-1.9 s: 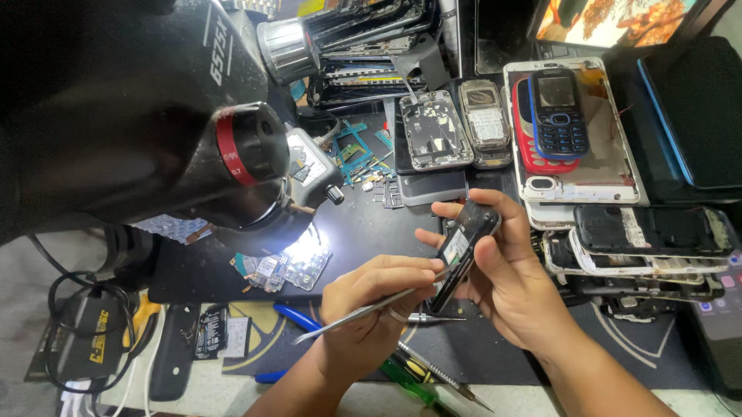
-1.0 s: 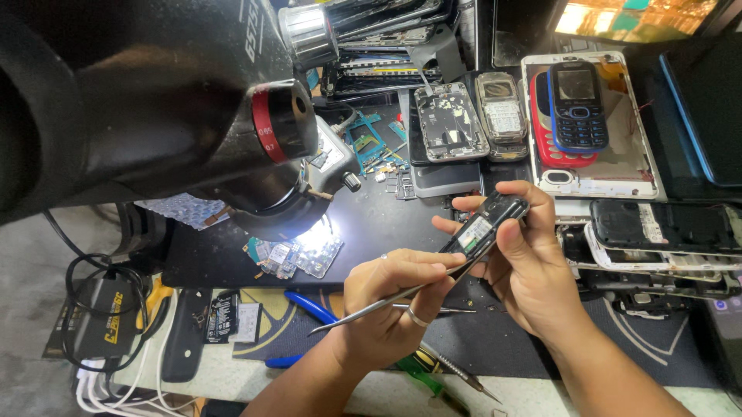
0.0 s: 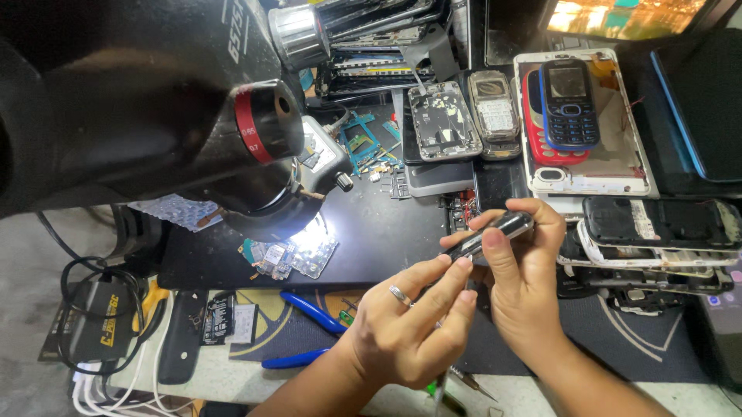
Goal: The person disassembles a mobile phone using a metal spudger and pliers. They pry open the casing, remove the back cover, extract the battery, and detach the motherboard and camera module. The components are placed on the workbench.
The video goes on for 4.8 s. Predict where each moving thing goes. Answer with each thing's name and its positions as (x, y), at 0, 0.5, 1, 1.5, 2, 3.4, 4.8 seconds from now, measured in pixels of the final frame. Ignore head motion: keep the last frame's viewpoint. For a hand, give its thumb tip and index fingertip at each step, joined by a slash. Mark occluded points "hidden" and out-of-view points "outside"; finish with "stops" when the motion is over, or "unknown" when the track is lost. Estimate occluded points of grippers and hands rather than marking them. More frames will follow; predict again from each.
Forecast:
metal spudger: (442, 376) (388, 277) (367, 254) (441, 378) (448, 371) (392, 338) (385, 295)
phone front cover with keypad: (489, 244) (485, 247) (472, 255) (481, 246) (484, 241) (488, 248) (488, 251)
left hand: (467, 314)/(465, 296) (443, 265)/(437, 258) (433, 257)/(425, 254) (461, 308)/(458, 288) (462, 307)/(458, 283) (459, 275)/(444, 273) (452, 275)/(446, 267)
right hand: (493, 235)/(513, 207) (494, 237)/(506, 210) (489, 241)/(499, 208) (481, 241)/(498, 205) (477, 242)/(502, 203) (475, 245)/(500, 211) (472, 250)/(499, 213)

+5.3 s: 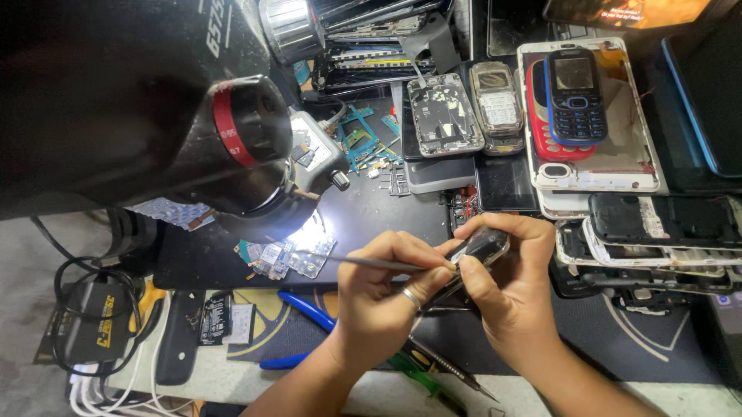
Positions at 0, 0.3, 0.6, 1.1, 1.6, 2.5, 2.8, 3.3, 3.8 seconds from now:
black keypad phone body: (473, 255) (475, 251) (477, 250) (484, 250) (454, 231) (464, 279) (463, 284) (491, 300) (512, 316)
metal spudger: (371, 263) (362, 269) (375, 267) (426, 365) (318, 305) (336, 264) (341, 282) (383, 310) (403, 285)
phone front cover with keypad: (480, 261) (475, 261) (477, 261) (487, 259) (461, 238) (466, 281) (464, 287) (495, 310) hidden
left hand: (445, 272)/(438, 264) (436, 272)/(428, 268) (439, 277)/(432, 275) (447, 308)/(448, 299) (401, 274)/(397, 268) (407, 276)/(401, 274) (416, 279)/(409, 280) (458, 305)/(449, 292) (460, 301)/(475, 276)
right hand: (465, 264)/(495, 223) (481, 246)/(510, 211) (484, 245)/(512, 207) (502, 243)/(530, 206) (436, 284)/(551, 216) (437, 297)/(468, 239) (432, 309)/(464, 241) (461, 316)/(492, 274) (470, 316)/(510, 306)

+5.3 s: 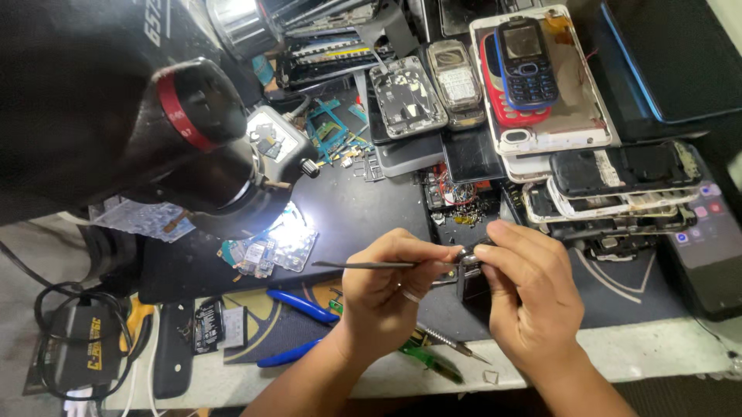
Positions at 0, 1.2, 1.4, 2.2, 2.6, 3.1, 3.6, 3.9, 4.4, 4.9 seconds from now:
black keypad phone body: (471, 271) (499, 285) (499, 281) (512, 270) (508, 272) (510, 269) (509, 263) (500, 263) (495, 256) (476, 245)
metal spudger: (380, 265) (395, 291) (401, 291) (419, 350) (437, 312) (424, 339) (426, 338) (411, 296) (400, 300) (381, 270)
phone front cover with keypad: (473, 280) (506, 294) (508, 290) (513, 280) (509, 282) (517, 275) (518, 270) (503, 280) (506, 284) (513, 277)
left hand: (438, 268)/(446, 256) (458, 290)/(451, 276) (463, 289)/(459, 277) (486, 309)/(479, 297) (476, 291)/(466, 282) (483, 303)/(474, 291) (481, 306)/(476, 297) (475, 293)/(459, 283) (467, 286)/(450, 281) (443, 255)/(428, 247)
right hand: (484, 256)/(487, 248) (484, 275)/(506, 259) (487, 269)/(506, 257) (531, 254)/(542, 244) (525, 254)/(535, 244) (501, 256)/(541, 238) (505, 258)/(540, 241) (509, 256)/(540, 240) (523, 257)/(557, 251) (534, 253)/(566, 240)

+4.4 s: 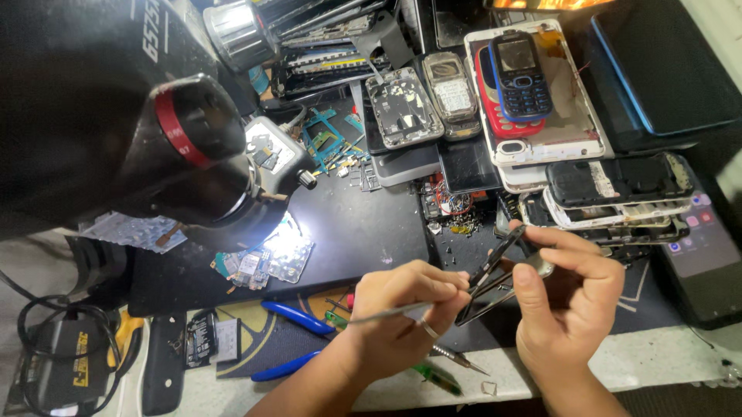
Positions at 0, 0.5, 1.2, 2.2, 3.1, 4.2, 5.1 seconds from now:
black keypad phone body: (489, 266) (471, 255) (468, 260) (425, 247) (419, 247) (414, 226) (437, 204)
metal spudger: (394, 312) (375, 281) (371, 271) (376, 296) (368, 309) (290, 291) (370, 341)
phone front cover with keypad: (501, 294) (507, 287) (492, 295) (499, 300) (560, 116) (557, 123) (557, 123)
left hand: (462, 297)/(446, 292) (438, 265)/(423, 257) (431, 268)/(422, 262) (417, 264)/(404, 249) (412, 271)/(402, 259) (306, 278)/(354, 249) (422, 298)/(424, 279)
right hand: (517, 267)/(551, 261) (528, 263)/(559, 250) (479, 290)/(503, 254) (513, 295)/(526, 279) (560, 122)/(576, 130) (433, 231)/(424, 193) (466, 195)/(440, 180)

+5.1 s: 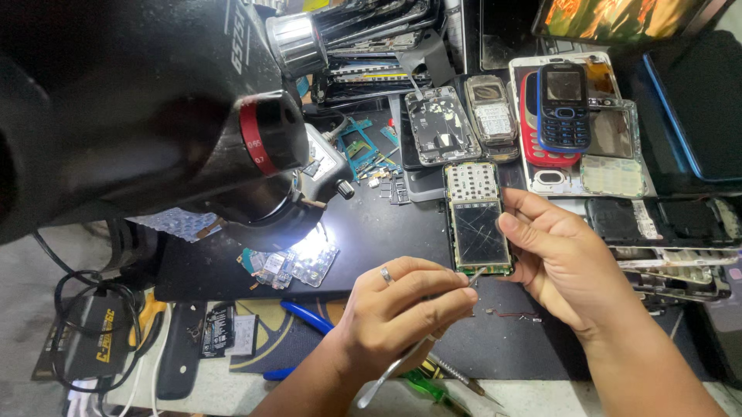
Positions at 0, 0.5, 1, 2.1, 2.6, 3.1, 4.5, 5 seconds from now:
black keypad phone body: (478, 220) (481, 219) (472, 220) (433, 253) (415, 261) (413, 254) (411, 257) (407, 256)
metal spudger: (408, 351) (436, 378) (373, 317) (370, 282) (350, 284) (325, 322) (358, 375) (352, 306)
left hand: (463, 314)/(469, 295) (469, 322)/(475, 300) (439, 288)/(435, 282) (396, 269)/(395, 260) (394, 277)/(386, 267) (378, 297)/(370, 291) (388, 323)/(388, 310) (383, 285)/(380, 282)
right hand: (509, 215)/(481, 196) (512, 213)/(494, 197) (487, 230)/(489, 201) (443, 278)/(497, 284) (433, 289)/(421, 247) (419, 280)/(415, 247) (415, 275)/(407, 233) (415, 277)/(405, 236)

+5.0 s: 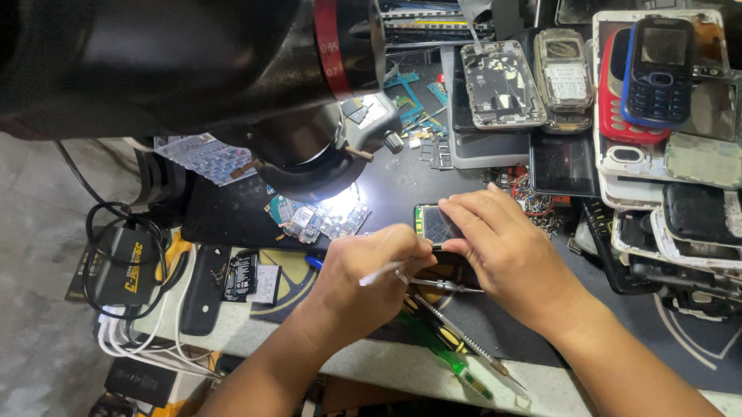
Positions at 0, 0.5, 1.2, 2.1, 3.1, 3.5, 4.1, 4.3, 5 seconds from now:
black keypad phone body: (446, 226) (444, 226) (447, 228) (469, 229) (466, 218) (467, 221) (467, 220) (467, 222) (479, 217)
metal spudger: (385, 271) (430, 357) (398, 336) (421, 308) (418, 327) (432, 330) (428, 327) (425, 327) (416, 305)
left hand: (419, 253)/(418, 249) (444, 301)/(432, 298) (424, 293)/(425, 276) (456, 281)/(464, 269) (452, 279)/(454, 263) (458, 287)/(459, 272) (452, 294)/(455, 269) (452, 286)/(456, 266) (449, 271)/(447, 253)
right hand: (452, 248)/(448, 204) (452, 249)/(448, 204) (455, 253)/(450, 207) (496, 261)/(476, 198) (574, 193)/(579, 159) (501, 277)/(520, 203) (500, 280)/(521, 176) (501, 280)/(518, 184) (497, 253)/(500, 198)

